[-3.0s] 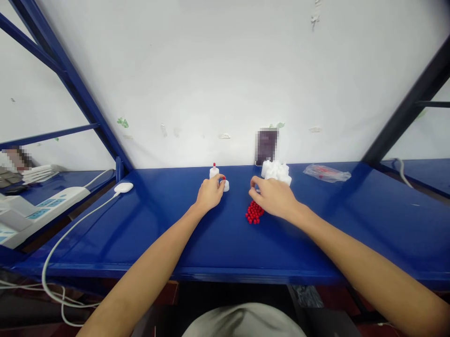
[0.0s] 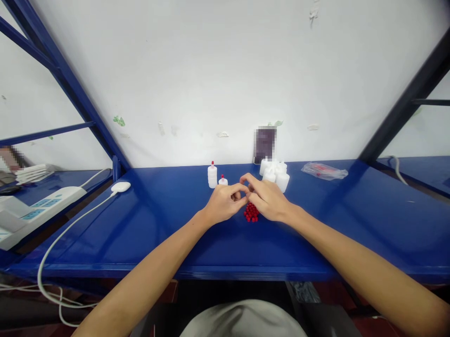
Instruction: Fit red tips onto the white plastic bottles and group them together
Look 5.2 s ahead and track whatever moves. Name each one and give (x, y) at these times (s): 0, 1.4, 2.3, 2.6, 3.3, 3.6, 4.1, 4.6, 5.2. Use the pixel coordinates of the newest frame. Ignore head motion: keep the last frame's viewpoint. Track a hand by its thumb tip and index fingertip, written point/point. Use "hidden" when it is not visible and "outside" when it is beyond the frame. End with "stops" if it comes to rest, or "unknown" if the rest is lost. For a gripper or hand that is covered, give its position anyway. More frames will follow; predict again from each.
white plastic bottle: (282, 183) (282, 183) (282, 183) (282, 183) (282, 181) (282, 180) (284, 183) (280, 185) (271, 188)
white plastic bottle: (247, 192) hidden (222, 178) stops
left hand: (248, 197)/(248, 196) (249, 201)/(249, 197) (224, 172)/(223, 171) (224, 173)/(225, 171) (242, 196)/(258, 191) (242, 198)/(261, 195) (247, 198)/(251, 199) (245, 197)/(247, 196) (249, 194)/(246, 193)
right hand: (249, 194)/(240, 187) (248, 196)/(239, 190) (265, 176)/(260, 170) (291, 158)/(293, 149) (284, 166)/(287, 163) (282, 168)/(285, 166) (284, 170)/(285, 170) (272, 181)/(277, 188) (263, 187)/(264, 190)

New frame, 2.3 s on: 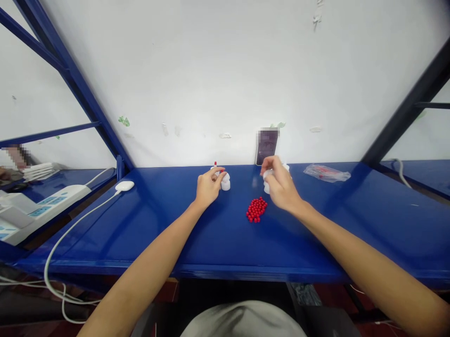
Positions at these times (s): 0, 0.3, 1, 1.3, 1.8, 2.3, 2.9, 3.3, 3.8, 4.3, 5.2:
white plastic bottle: (284, 184) (284, 184) (285, 182) (285, 181) (286, 184) (283, 186) (273, 189) (278, 191) (253, 185) (258, 189) (258, 193)
red bottle tip: hidden hidden hidden hidden hidden (248, 194) (247, 190) (246, 187) (244, 183) (247, 186) hidden
left hand: (226, 173)/(226, 171) (227, 174)/(227, 171) (244, 197)/(260, 191) (244, 198)/(263, 196) (249, 198)/(253, 200) (248, 197)/(249, 197) (252, 195)/(248, 193) (252, 192)/(249, 192) (245, 185)/(243, 183) (245, 187)/(244, 188) (251, 200)/(252, 194)
right hand: (268, 176)/(263, 170) (293, 160)/(295, 151) (286, 168)/(289, 165) (284, 169)/(287, 167) (286, 171)/(288, 171) (274, 182)/(280, 189) (265, 188)/(266, 191) (268, 189)/(270, 193) (246, 186)/(251, 188) (251, 189)/(253, 190) (243, 192)/(251, 203)

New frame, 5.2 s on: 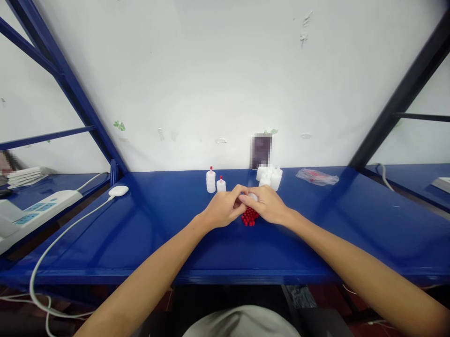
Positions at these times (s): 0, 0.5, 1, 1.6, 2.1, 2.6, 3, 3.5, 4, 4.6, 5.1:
white plastic bottle: (252, 198) (252, 199) (222, 180) (220, 174) (216, 178) (211, 183) stops
red bottle tip: hidden hidden (214, 179) (220, 174) (216, 171) (212, 169) stops
left hand: (246, 204)/(247, 198) (246, 204)/(242, 207) (221, 180)/(219, 186) (222, 172)/(216, 179) (225, 171)/(218, 179) (237, 194)/(239, 192) (243, 205)/(249, 201) (243, 205)/(246, 204) (243, 200)/(245, 199) (243, 193)/(245, 189) (243, 194)/(244, 191)
right hand: (238, 196)/(246, 207) (239, 198)/(251, 206) (236, 199)/(248, 196) (246, 190)/(250, 198) (255, 186)/(252, 192) (257, 184)/(253, 183) (258, 184)/(255, 184) (258, 190)/(255, 192) (256, 191)/(255, 192) (247, 195)/(243, 188) (242, 197)/(246, 197)

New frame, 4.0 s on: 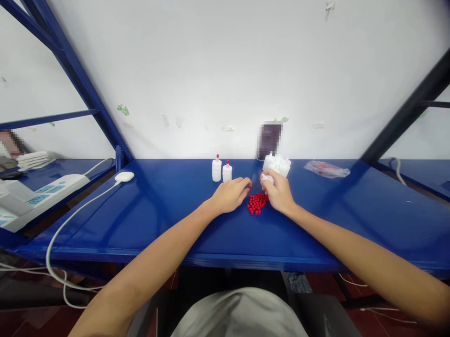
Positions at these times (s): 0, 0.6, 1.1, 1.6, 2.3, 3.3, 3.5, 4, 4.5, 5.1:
white plastic bottle: (267, 180) (260, 182) (259, 184) (263, 186) (228, 161) (228, 170) stops
white plastic bottle: hidden hidden hidden hidden (280, 177) (273, 179) (272, 180) (270, 181) (260, 183) (262, 187)
red bottle tip: (250, 186) (252, 179) (252, 179) (239, 167) (226, 154) (230, 157) stops
red bottle tip: hidden hidden hidden hidden hidden hidden hidden (251, 196) (253, 181) hidden
left hand: (248, 189)/(250, 189) (249, 181)/(251, 178) (249, 182)/(250, 179) (252, 190)/(256, 186) (226, 160)/(224, 161) (245, 196)/(249, 196) (247, 197)/(249, 197) (248, 198)/(250, 197) (251, 186)/(251, 182) (249, 190)/(252, 186)
right hand: (261, 180)/(260, 181) (253, 184)/(249, 177) (249, 185)/(251, 186) (248, 183)/(252, 192) (279, 159)/(270, 165) (272, 164)/(265, 168) (266, 165)/(261, 168) (264, 175)/(260, 178) (254, 184)/(250, 186) (248, 184)/(253, 192)

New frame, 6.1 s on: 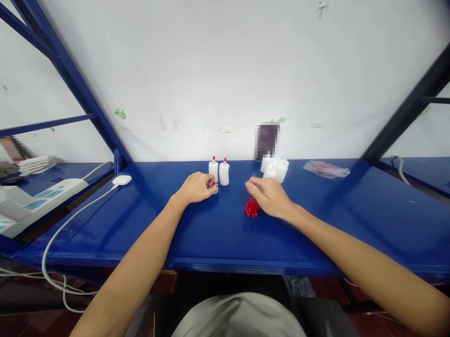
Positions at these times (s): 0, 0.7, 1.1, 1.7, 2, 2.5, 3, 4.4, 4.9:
red bottle tip: hidden hidden hidden hidden hidden (247, 203) (248, 183) hidden (248, 189)
left hand: (215, 186)/(209, 190) (226, 190)/(226, 189) (232, 194)/(237, 189) (243, 205)/(250, 203) (244, 205)/(248, 204) (245, 205)/(247, 204) (246, 186)/(246, 183) (258, 208)/(259, 208) (249, 194)/(252, 191)
right hand: (245, 183)/(252, 196) (244, 185)/(255, 196) (252, 177)/(253, 190) (257, 167)/(256, 181) (260, 163)/(259, 179) (253, 168)/(252, 186) (249, 180)/(255, 196) (252, 176)/(256, 190) (246, 188)/(256, 199)

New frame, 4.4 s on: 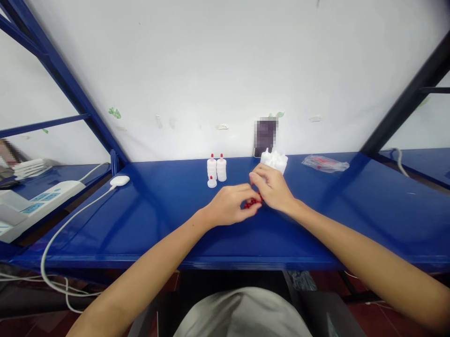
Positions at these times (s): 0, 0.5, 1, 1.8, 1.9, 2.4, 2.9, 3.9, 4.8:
white plastic bottle: (256, 185) hidden hidden hidden hidden (210, 174) (210, 176) (210, 180) (210, 180)
white plastic bottle: hidden hidden hidden hidden hidden (268, 178) (257, 176) (255, 183) (251, 187)
red bottle tip: hidden (247, 186) hidden hidden hidden (210, 171) stops
left hand: (258, 205)/(259, 204) (249, 190)/(251, 187) (253, 193)/(254, 189) (251, 191)/(255, 188) (249, 188)/(250, 185) (213, 173)/(209, 174) (224, 179)/(217, 185) (244, 183)/(244, 178) (243, 184)/(244, 181)
right hand: (251, 172)/(256, 187) (246, 185)/(256, 196) (245, 187)/(251, 198) (245, 184)/(251, 197) (245, 182)/(250, 193) (258, 177)/(257, 179) (252, 176)/(249, 171) (249, 181)/(253, 189) (246, 180)/(243, 182)

